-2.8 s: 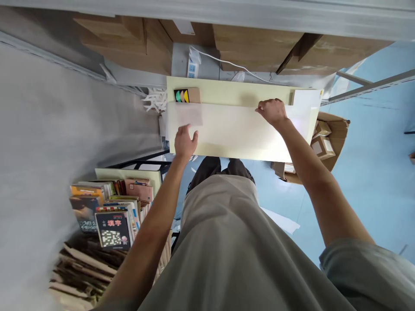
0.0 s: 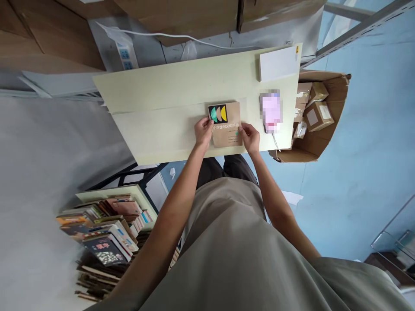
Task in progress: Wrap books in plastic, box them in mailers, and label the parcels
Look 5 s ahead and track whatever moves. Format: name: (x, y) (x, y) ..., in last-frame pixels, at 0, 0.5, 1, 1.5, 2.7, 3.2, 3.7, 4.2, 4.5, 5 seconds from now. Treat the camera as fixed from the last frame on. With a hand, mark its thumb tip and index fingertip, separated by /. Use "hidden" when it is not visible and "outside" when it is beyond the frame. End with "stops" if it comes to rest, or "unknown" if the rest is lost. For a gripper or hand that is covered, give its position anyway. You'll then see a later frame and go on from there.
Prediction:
translucent plastic wrap sheet: (188, 130) (180, 129) (172, 130) (175, 127) (168, 131) (177, 129) (181, 125) (183, 125) (174, 129) (180, 130)
small brown book with colorful semicircles: (226, 124) (216, 124) (211, 123) (211, 122) (202, 127) (190, 127) (187, 124) (188, 125) (176, 131) (181, 131)
left hand: (216, 115)/(212, 118) (206, 117)/(203, 118) (204, 115)/(199, 116) (214, 124)/(204, 124) (219, 144)/(210, 129) (195, 147)/(195, 148) (193, 146)/(195, 152) (170, 141)/(172, 125) (165, 129)/(164, 112) unknown
right hand: (239, 126)/(238, 126) (244, 126)/(248, 124) (224, 134)/(223, 136) (221, 131)/(221, 128) (188, 123)/(197, 116) (179, 118)/(181, 103) (181, 116)/(177, 104) (185, 139)/(181, 123) (175, 129)/(175, 114) unknown

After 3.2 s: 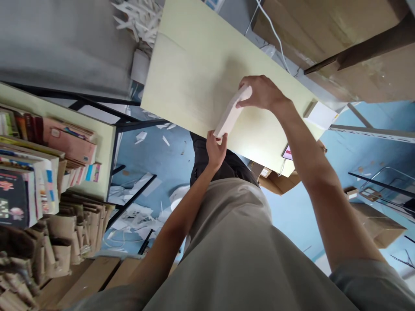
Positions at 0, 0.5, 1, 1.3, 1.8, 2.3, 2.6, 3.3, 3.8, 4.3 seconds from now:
small brown book with colorful semicircles: (232, 112) (223, 108) (225, 110) (221, 107) (226, 110) stops
yellow and black utility knife: hidden hidden outside outside outside outside (241, 107) (219, 99) (215, 102) (205, 127)
left hand: (228, 132)/(222, 133) (215, 129)/(213, 136) (200, 110)/(212, 98) (218, 98)/(228, 83) unknown
right hand: (232, 98)/(242, 89) (227, 97)/(229, 85) (218, 119)/(223, 103) (229, 105)/(236, 93) outside outside (240, 109)/(247, 97) (213, 102)/(221, 91) (211, 107)/(216, 98) (203, 136)/(204, 126)

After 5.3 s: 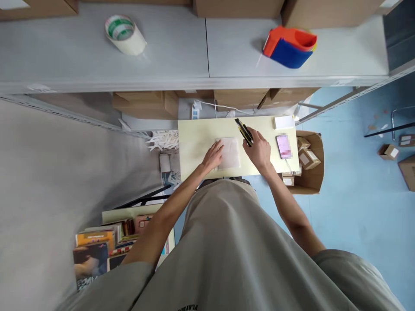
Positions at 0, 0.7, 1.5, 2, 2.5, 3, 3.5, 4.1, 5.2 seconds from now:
translucent plastic wrap sheet: (228, 153) (228, 153) (228, 151) (231, 153) (238, 144) (251, 128) (243, 131) (240, 137) (196, 136)
small brown book with colorful semicircles: (228, 153) (228, 153) (228, 151) (231, 153) (238, 144) (253, 128) (243, 131) (239, 137) (196, 136)
yellow and black utility knife: (244, 132) (235, 51) (241, 56) stops
left hand: (221, 155)/(224, 145) (231, 104)/(230, 84) (222, 162)/(222, 157) (226, 162)/(224, 156) (222, 151)/(216, 148) (236, 137)/(234, 140) (237, 146)/(237, 144) (228, 138)/(223, 138) (192, 143)/(194, 141)
right hand: (247, 140)/(246, 128) (238, 47)/(239, 50) (237, 154)/(239, 152) (232, 152)/(237, 152) unknown

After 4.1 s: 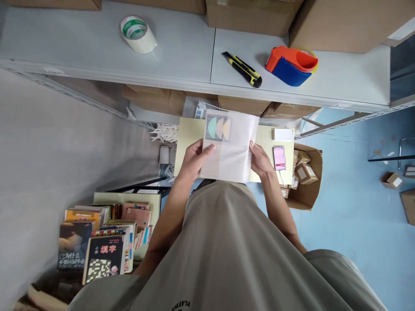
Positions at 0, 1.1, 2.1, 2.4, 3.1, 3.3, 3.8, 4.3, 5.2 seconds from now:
translucent plastic wrap sheet: (230, 145) (192, 135) stops
small brown book with colorful semicircles: (228, 145) (192, 135) stops
left hand: (216, 145)/(214, 143) (188, 142)/(191, 141) (132, 189)/(139, 177) (105, 286)/(119, 262) outside outside outside outside outside
right hand: (250, 141)/(238, 148) (194, 150)/(195, 143) (169, 181)/(170, 164) (144, 248)/(140, 225) outside outside outside outside outside

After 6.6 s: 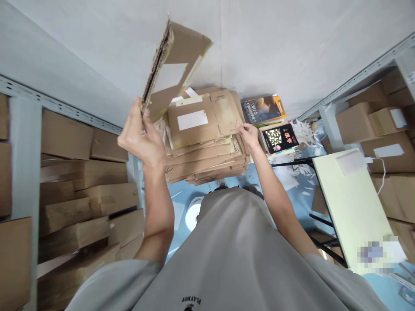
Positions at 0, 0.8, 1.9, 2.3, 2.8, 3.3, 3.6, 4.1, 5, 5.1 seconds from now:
flattened cardboard box with white labels and yellow tape: (172, 71) (204, 123) (360, 138) hidden hidden hidden hidden hidden hidden hidden
narrow cardboard mailer box with white label: (204, 118) (276, 140) (332, 194) (339, 198) (332, 194) (327, 192) (329, 196) stops
left hand: (145, 109)/(137, 98) (227, 152)/(231, 135) (386, 176)/(362, 173) (386, 175)/(369, 172) (385, 172)/(370, 174) (381, 180)/(367, 176) (386, 188)/(369, 182) (371, 189)/(370, 187) (369, 186)/(373, 185) (369, 186)/(372, 186)
right hand: (236, 122)/(241, 129) (327, 148)/(324, 148) (404, 225)/(382, 223) (401, 219)/(383, 221) (391, 219)/(375, 213) (405, 217)/(379, 208) (403, 217)/(381, 212) (396, 225)/(385, 218) (399, 223)/(390, 220) (400, 223)/(388, 218)

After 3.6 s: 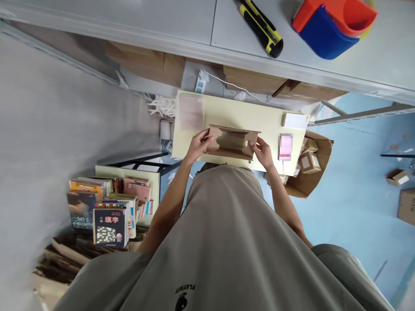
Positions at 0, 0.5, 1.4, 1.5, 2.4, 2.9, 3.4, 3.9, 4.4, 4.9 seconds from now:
orange and blue tape dispenser: (333, 26) (333, 26) (333, 26) (333, 26) (333, 26) (333, 26) (333, 26) (318, 41) (252, 123) (230, 140)
left hand: (215, 135)/(213, 129) (209, 153)/(213, 142) (211, 141)/(213, 134) (211, 142)/(214, 136) (213, 140)/(215, 135) (212, 139)/(215, 135) (280, 78)/(285, 70) (279, 102)/(282, 92) (240, 144)/(238, 141) (206, 151)/(204, 118)
right hand: (251, 141)/(249, 136) (247, 164)/(249, 148) (254, 149)/(259, 136) (254, 148)/(255, 138) (252, 148)/(251, 141) (252, 147)/(251, 140) (311, 68)/(326, 40) (302, 70)/(310, 57) (243, 138)/(242, 127) (224, 160)/(237, 145)

